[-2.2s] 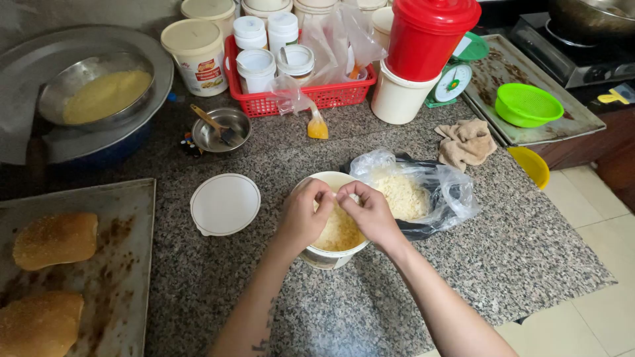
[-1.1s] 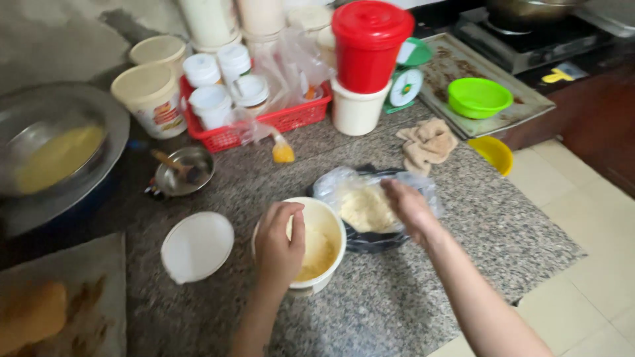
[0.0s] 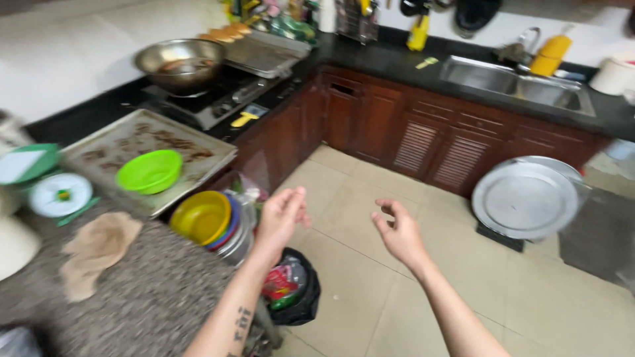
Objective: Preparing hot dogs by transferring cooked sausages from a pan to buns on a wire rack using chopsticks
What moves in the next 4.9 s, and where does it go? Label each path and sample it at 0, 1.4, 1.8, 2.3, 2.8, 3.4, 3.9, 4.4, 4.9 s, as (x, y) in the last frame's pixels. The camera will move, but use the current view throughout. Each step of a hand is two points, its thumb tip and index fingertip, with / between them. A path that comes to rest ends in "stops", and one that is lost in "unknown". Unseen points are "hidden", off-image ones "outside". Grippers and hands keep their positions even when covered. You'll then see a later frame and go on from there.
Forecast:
dark wooden chopsticks: hidden (289, 38) (279, 34) outside (243, 17) (200, 23) (187, 34) (185, 41) (190, 45)
left hand: (300, 191)/(306, 197) (300, 60)/(295, 52) (295, 59)/(297, 51) (262, 9)/(259, 6) (245, 12)/(244, 21) (200, 31)/(202, 40) (184, 36)/(187, 48) (180, 43)/(188, 55) (180, 50)/(189, 55)
right hand: (373, 215)/(377, 203) (316, 42)/(312, 46) (298, 33)/(296, 36) (254, 22)/(251, 31) (232, 30)/(237, 34) (209, 21)/(209, 27) (206, 25)/(206, 30) (210, 23)/(209, 28) (214, 23)/(215, 29)

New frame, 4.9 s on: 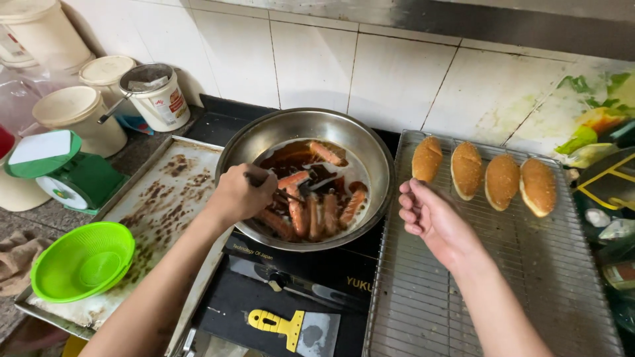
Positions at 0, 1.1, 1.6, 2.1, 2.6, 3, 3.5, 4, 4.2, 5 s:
dark wooden chopsticks: (276, 189) (213, 182) (211, 180) (207, 179) (206, 180) (206, 180) (209, 184) (208, 182) (209, 184) (232, 196)
fried reddish sausage: (297, 213) (250, 148) (247, 146) (243, 146) (241, 147) (241, 151) (236, 154) (241, 154) (247, 155) (252, 162)
left hand: (271, 177)/(269, 197) (217, 183)/(221, 184) (214, 180)/(219, 181) (213, 177)/(214, 184) (210, 177)/(208, 190) (209, 176)/(207, 191) (219, 185)/(212, 192) (216, 188)/(214, 190) (212, 184)/(217, 188) (233, 201)/(231, 202)
right hand: (412, 180)/(403, 187) (358, 145)/(352, 150) (351, 147)/(344, 152) (344, 148)/(339, 151) (342, 148)/(336, 154) (339, 149)/(334, 157) (342, 150)/(336, 157) (341, 153)/(336, 160) (343, 155)/(337, 164) (386, 174)/(378, 179)

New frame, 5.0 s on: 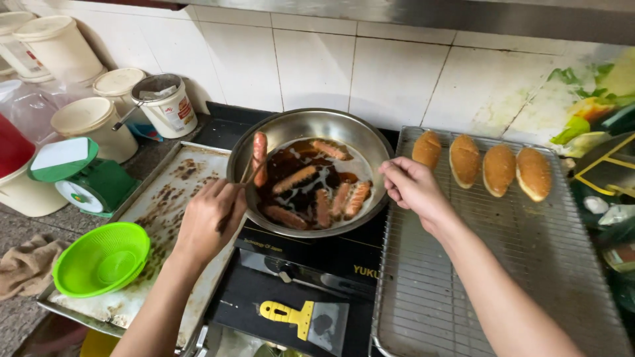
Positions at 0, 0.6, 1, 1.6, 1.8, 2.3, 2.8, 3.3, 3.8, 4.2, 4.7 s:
dark wooden chopsticks: (243, 188) (433, 202) (533, 218) (525, 217) (531, 214) (312, 163) (293, 164) (280, 154) (240, 162) (237, 174) (237, 177)
fried reddish sausage: (260, 159) (469, 187) (558, 233) (546, 234) stops
fried orange-brown sausage: (295, 179) (295, 179) (295, 179) (295, 179) (295, 179) (295, 179) (289, 183) (291, 169) (267, 146) (262, 149) (261, 153)
left hand: (244, 194)/(242, 196) (436, 193)/(426, 214) (529, 209)/(523, 228) (529, 208)/(518, 222) (533, 206)/(522, 222) (327, 162)/(316, 165) (305, 162)/(297, 164) (286, 148)/(278, 155) (235, 163)/(231, 174) (231, 171)/(236, 174) (229, 175)/(236, 180)
right hand: (387, 165)/(380, 170) (590, 196)/(581, 198) outside (626, 230)/(613, 235) (611, 224)/(596, 225) (500, 192)/(485, 197) (444, 188)/(434, 196) (438, 184)/(428, 192) (413, 177)/(404, 184) (407, 170)/(399, 177) (402, 166)/(394, 174)

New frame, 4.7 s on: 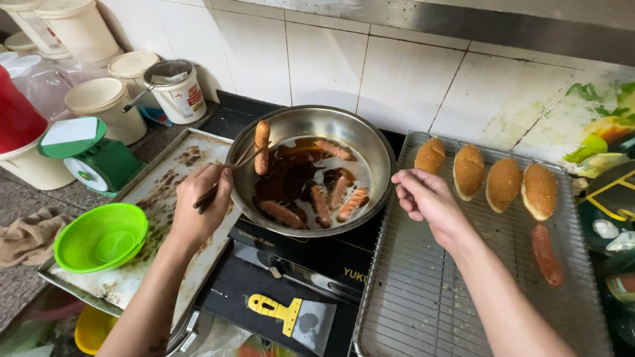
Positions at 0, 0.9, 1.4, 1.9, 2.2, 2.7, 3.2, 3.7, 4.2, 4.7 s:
dark wooden chopsticks: (233, 171) (229, 171) (231, 171) (231, 173) (230, 175) (229, 181) (234, 178) (240, 181) (443, 207) (504, 223)
fried orange-brown sausage: (262, 148) (253, 150) (262, 150) (259, 153) (258, 156) (250, 158) (264, 154) (266, 157) (499, 219) (541, 253)
left hand: (225, 168)/(233, 173) (219, 169)/(230, 171) (221, 171)/(229, 175) (223, 173)/(225, 182) (222, 176)/(230, 181) (230, 178)/(232, 183) (231, 177)/(232, 186) (236, 180)/(239, 189) (443, 194)/(436, 218) (508, 208)/(504, 224)
right hand: (401, 173)/(393, 180) (396, 176)/(387, 182) (394, 178)/(385, 184) (398, 178)/(389, 185) (399, 180)/(390, 186) (404, 183)/(394, 189) (409, 185)/(399, 191) (423, 191)/(413, 196) (603, 239)/(600, 237) outside

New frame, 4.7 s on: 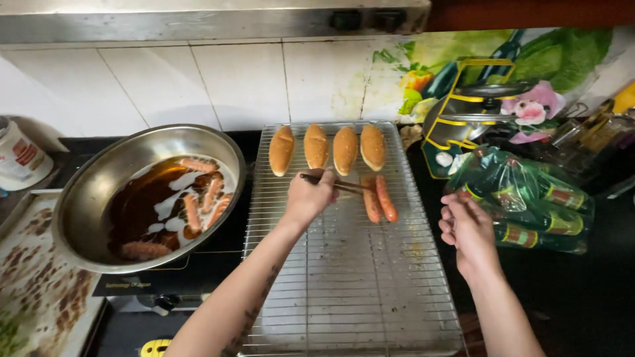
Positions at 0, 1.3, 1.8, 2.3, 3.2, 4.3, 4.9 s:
dark wooden chopsticks: (337, 184) (65, 233) (95, 221) (74, 219) (48, 230) (50, 230) (43, 231)
fried scored sausage: (146, 250) (143, 251) (149, 238) (131, 199) (95, 196) stops
left hand: (334, 171)/(339, 186) (68, 215)/(72, 243) (91, 210)/(94, 233) (75, 217)/(68, 237) (44, 233)/(52, 241) stops
right hand: (449, 200)/(445, 199) (282, 177)/(279, 183) (284, 179)/(280, 185) (276, 182)/(271, 186) (263, 184)/(258, 191) (252, 181)/(247, 188) (247, 181)/(244, 189)

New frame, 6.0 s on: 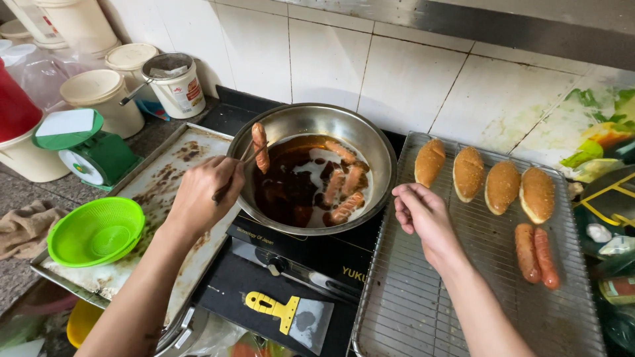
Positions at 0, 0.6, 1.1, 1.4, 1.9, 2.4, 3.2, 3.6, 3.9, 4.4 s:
dark wooden chopsticks: (238, 169) (234, 178) (239, 175) (241, 179) (252, 186) (472, 221) (490, 211) (344, 151) (324, 158) (325, 127)
fried scored sausage: (260, 148) (248, 152) (264, 149) (262, 152) (266, 152) (491, 229) (497, 237) stops
left hand: (243, 170)/(234, 177) (239, 183)/(230, 186) (243, 177)/(236, 184) (241, 179)/(234, 188) (253, 189)/(247, 192) (476, 212)/(453, 229) (495, 196)/(487, 222) (360, 134)/(343, 158) (334, 146)/(327, 162) (334, 108)/(322, 131)
right hand: (403, 188)/(395, 192) (403, 191)/(394, 194) (411, 195)/(401, 198) (418, 197)/(408, 199) (441, 205)/(432, 206) (600, 263)/(600, 262) (597, 272)/(589, 267) (520, 229)/(512, 228) (487, 219)/(479, 218) (484, 228)/(481, 228)

